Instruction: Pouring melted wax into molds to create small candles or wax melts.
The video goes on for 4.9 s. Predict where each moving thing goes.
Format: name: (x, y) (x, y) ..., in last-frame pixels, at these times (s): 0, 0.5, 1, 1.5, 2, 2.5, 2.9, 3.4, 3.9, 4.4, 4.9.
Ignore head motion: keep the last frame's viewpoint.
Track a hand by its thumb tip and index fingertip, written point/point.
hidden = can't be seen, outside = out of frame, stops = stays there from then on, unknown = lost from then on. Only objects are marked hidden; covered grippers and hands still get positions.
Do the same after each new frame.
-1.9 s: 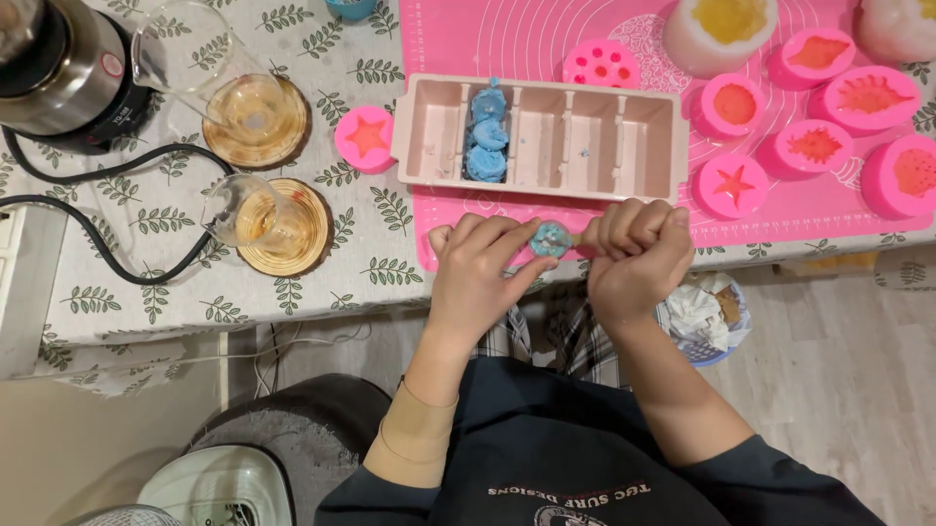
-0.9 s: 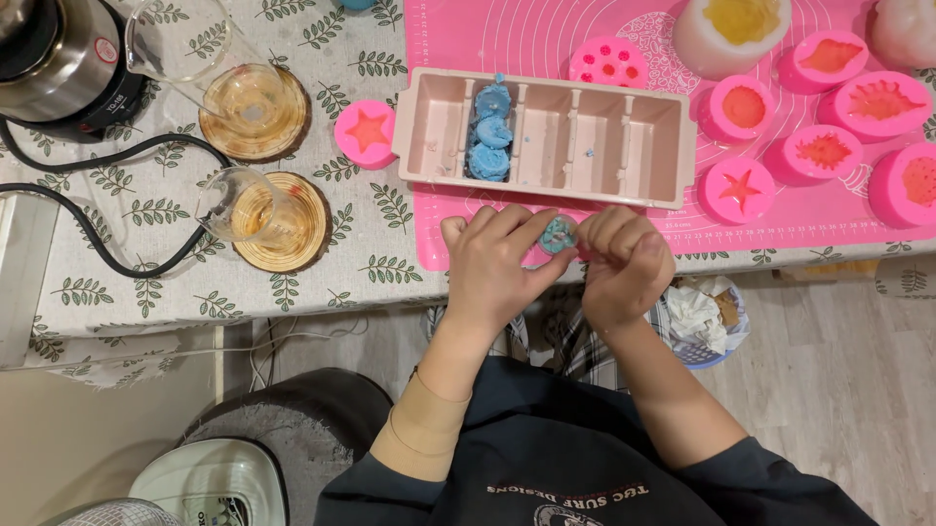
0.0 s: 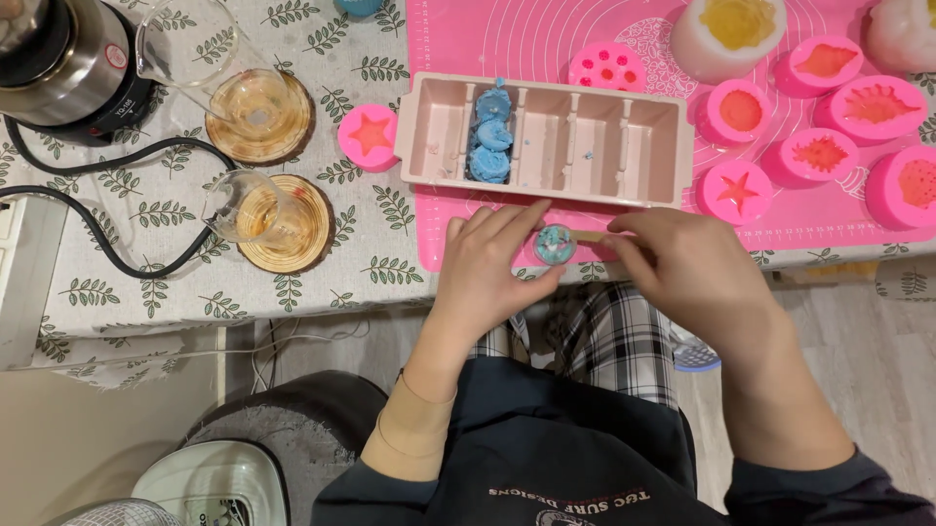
small clear plastic cup: (554, 244) (549, 241) (546, 243) (541, 246) (537, 244) (546, 247) (543, 239) (539, 246) (573, 154) (595, 159) (625, 179)
flat wooden stick: (591, 237) (583, 229) (572, 223) (573, 236) (569, 230) (572, 225) (571, 234) (572, 228) (620, 142) (646, 153) (680, 165)
left hand: (561, 272)/(545, 204) (567, 257)/(544, 221) (554, 269)/(548, 220) (562, 280)/(530, 224) (552, 265)/(532, 224) (550, 276)/(546, 221) (565, 265)/(530, 220) (547, 262)/(531, 224) (586, 179)/(576, 132) (598, 181)/(609, 134) (615, 156)/(624, 153)
right hand: (618, 240)/(614, 225) (602, 240)/(602, 230) (595, 231)/(587, 213) (588, 253)/(599, 247) (594, 242)/(586, 227) (594, 239)/(593, 223) (587, 251)/(604, 246) (595, 237)/(589, 222) (641, 155)/(644, 139) (670, 161)/(667, 148) (699, 180)/(699, 164)

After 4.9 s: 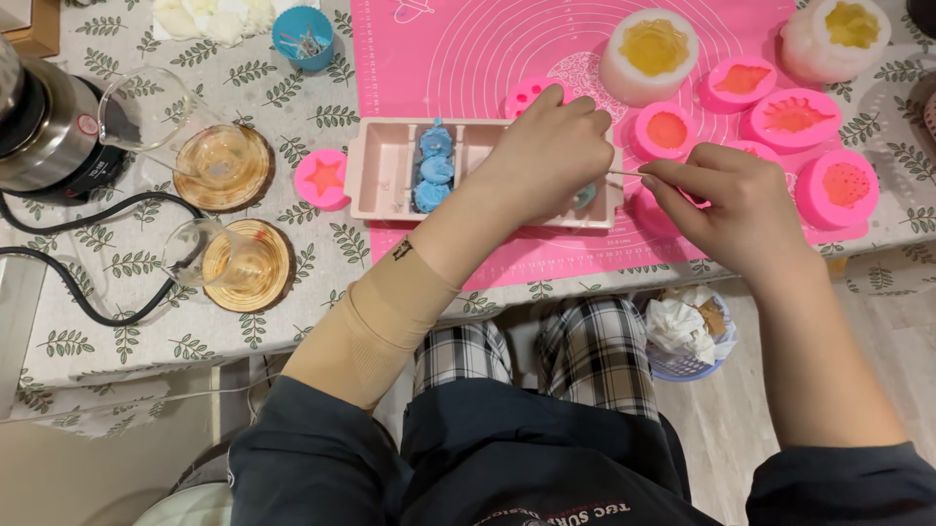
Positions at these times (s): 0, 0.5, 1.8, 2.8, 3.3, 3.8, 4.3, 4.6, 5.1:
small clear plastic cup: (584, 191) hidden hidden (574, 175) (568, 165) (566, 179) (564, 180) (569, 189) (573, 185)
flat wooden stick: (630, 174) (606, 192) (594, 189) (604, 183) (611, 171) (606, 168) (603, 176) (600, 183) (610, 185)
left hand: (571, 170)/(580, 167) (570, 173)/(576, 173) (561, 191)/(572, 177) (581, 194)/(589, 139) (585, 187)/(582, 128) (565, 199)/(587, 141) (563, 204)/(578, 154) (570, 216)/(586, 170) (572, 198)/(599, 162)
right hand: (650, 187)/(648, 171) (632, 205)/(624, 185) (612, 190)/(617, 195) (628, 185)/(612, 203) (628, 183)/(628, 179) (632, 177)/(630, 164) (626, 190)/(625, 176) (637, 194)/(626, 175) (650, 196)/(630, 183)

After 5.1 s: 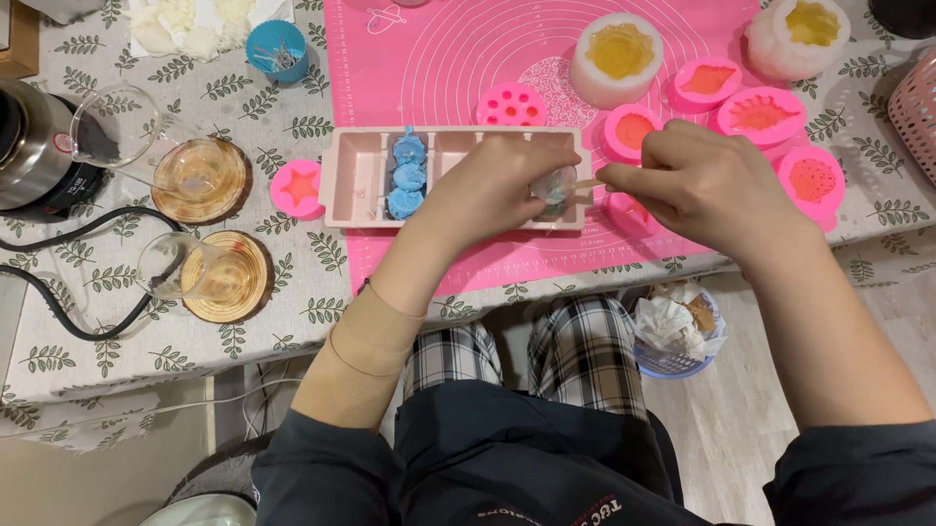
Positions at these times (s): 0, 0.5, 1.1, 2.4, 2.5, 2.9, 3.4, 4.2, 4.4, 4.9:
small clear plastic cup: (553, 184) (533, 186) (508, 188) (517, 207) (518, 210) (524, 204) (521, 203) (517, 200) (516, 196) (535, 188)
flat wooden stick: (589, 183) (584, 180) (588, 193) (608, 187) (608, 183) (610, 191) (610, 191) (606, 192) (604, 191) (623, 146)
left hand: (554, 197)/(577, 160) (558, 187)/(567, 154) (527, 204)/(509, 160) (536, 218)/(507, 180) (534, 222)/(510, 182) (536, 223)/(516, 178) (539, 218)/(514, 177) (537, 213)/(507, 173) (539, 210)/(507, 170) (558, 212)/(523, 164)
right hand: (629, 193)/(608, 180) (613, 183)/(600, 167) (618, 213)/(609, 191) (638, 200)/(630, 180) (641, 195)/(633, 178) (638, 207)/(629, 187) (636, 206)/(630, 188) (617, 200)/(624, 202) (616, 200)/(617, 210) (590, 180)/(618, 195)

